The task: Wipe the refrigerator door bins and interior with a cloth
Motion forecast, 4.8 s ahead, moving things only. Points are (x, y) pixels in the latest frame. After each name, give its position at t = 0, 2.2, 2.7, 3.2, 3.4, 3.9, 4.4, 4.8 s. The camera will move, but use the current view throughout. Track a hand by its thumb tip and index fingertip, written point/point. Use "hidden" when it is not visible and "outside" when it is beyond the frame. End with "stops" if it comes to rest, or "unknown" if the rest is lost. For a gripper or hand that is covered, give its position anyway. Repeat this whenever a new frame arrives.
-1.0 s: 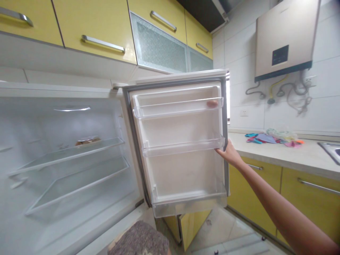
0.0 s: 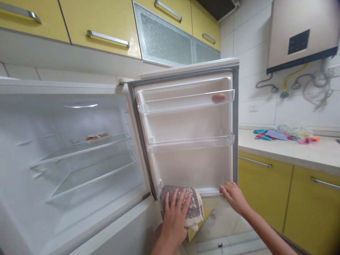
brown and cream patterned cloth: (183, 205) hidden (182, 192) (179, 193) (187, 194) (218, 200) (177, 195) (171, 179)
right hand: (220, 187)/(222, 198) (229, 185)/(222, 180) (225, 188)/(220, 192) (224, 188)/(220, 192) (225, 188)/(219, 185) (228, 195)/(223, 192) (227, 202)/(221, 197) (228, 201)/(222, 197)

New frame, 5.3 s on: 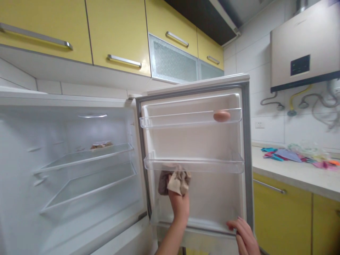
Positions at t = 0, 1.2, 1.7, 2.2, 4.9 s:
brown and cream patterned cloth: (175, 182) (175, 181) (218, 187) (185, 200) (159, 183)
left hand: (183, 186)/(177, 175) (173, 191)/(175, 174) (225, 197)/(228, 189) (182, 213)/(178, 214) (162, 188)/(161, 188)

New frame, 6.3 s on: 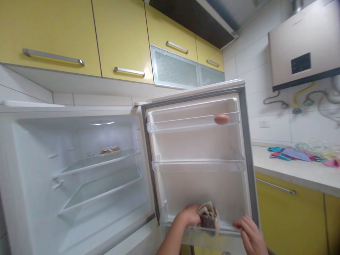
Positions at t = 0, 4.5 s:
left hand: (206, 224)/(209, 217) (163, 236)/(165, 219)

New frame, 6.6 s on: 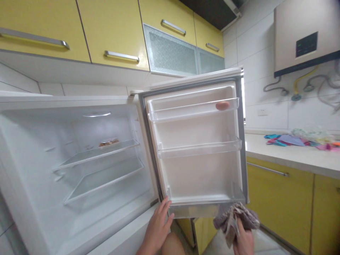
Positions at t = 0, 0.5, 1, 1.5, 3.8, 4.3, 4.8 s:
brown and cream patterned cloth: (235, 220) (208, 216) (176, 213) (180, 215) (179, 233) (214, 227) hidden
left hand: (172, 214)/(172, 202) (172, 212)/(172, 203) (173, 207)/(173, 204) (173, 210)/(172, 204) (172, 218)/(171, 203) (171, 220)/(170, 202) (166, 222)/(169, 202)
right hand: (236, 215)/(235, 213) (210, 228)/(203, 216) (160, 230)/(160, 225) (169, 233)/(168, 228) (156, 231)/(152, 219) (213, 224)/(212, 225) unknown

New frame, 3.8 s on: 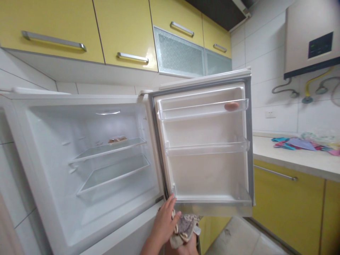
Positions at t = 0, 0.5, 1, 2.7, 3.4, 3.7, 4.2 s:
brown and cream patterned cloth: (185, 227) (219, 225) hidden hidden (168, 146) (174, 151) (187, 156)
left hand: (178, 213)/(176, 199) (177, 215)/(175, 199) (171, 217)/(174, 198) (172, 205)/(174, 192) (157, 169)/(148, 165) (174, 162)/(172, 145) (192, 153)/(187, 148)
right hand: (163, 224)/(159, 213) (218, 222)/(216, 223) unknown

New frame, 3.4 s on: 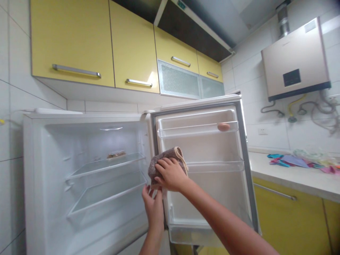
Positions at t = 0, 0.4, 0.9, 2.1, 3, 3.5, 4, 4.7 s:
brown and cream patterned cloth: (168, 163) (173, 168) (186, 174) (172, 162) (220, 151) (207, 149) (176, 153) (222, 149)
left hand: (157, 186)/(148, 183) (174, 179)/(172, 161) (191, 170)/(186, 165) (176, 157)/(178, 154) (224, 151)/(223, 153) (211, 156)/(211, 159) (179, 158)/(179, 161) (231, 157)/(232, 158)
right hand: (157, 178)/(155, 169) (191, 161)/(184, 152) (246, 163)/(240, 157) (247, 169)/(246, 160) (245, 173)/(246, 163) (247, 174)/(245, 165) (246, 178)/(245, 167) (246, 180)/(245, 168)

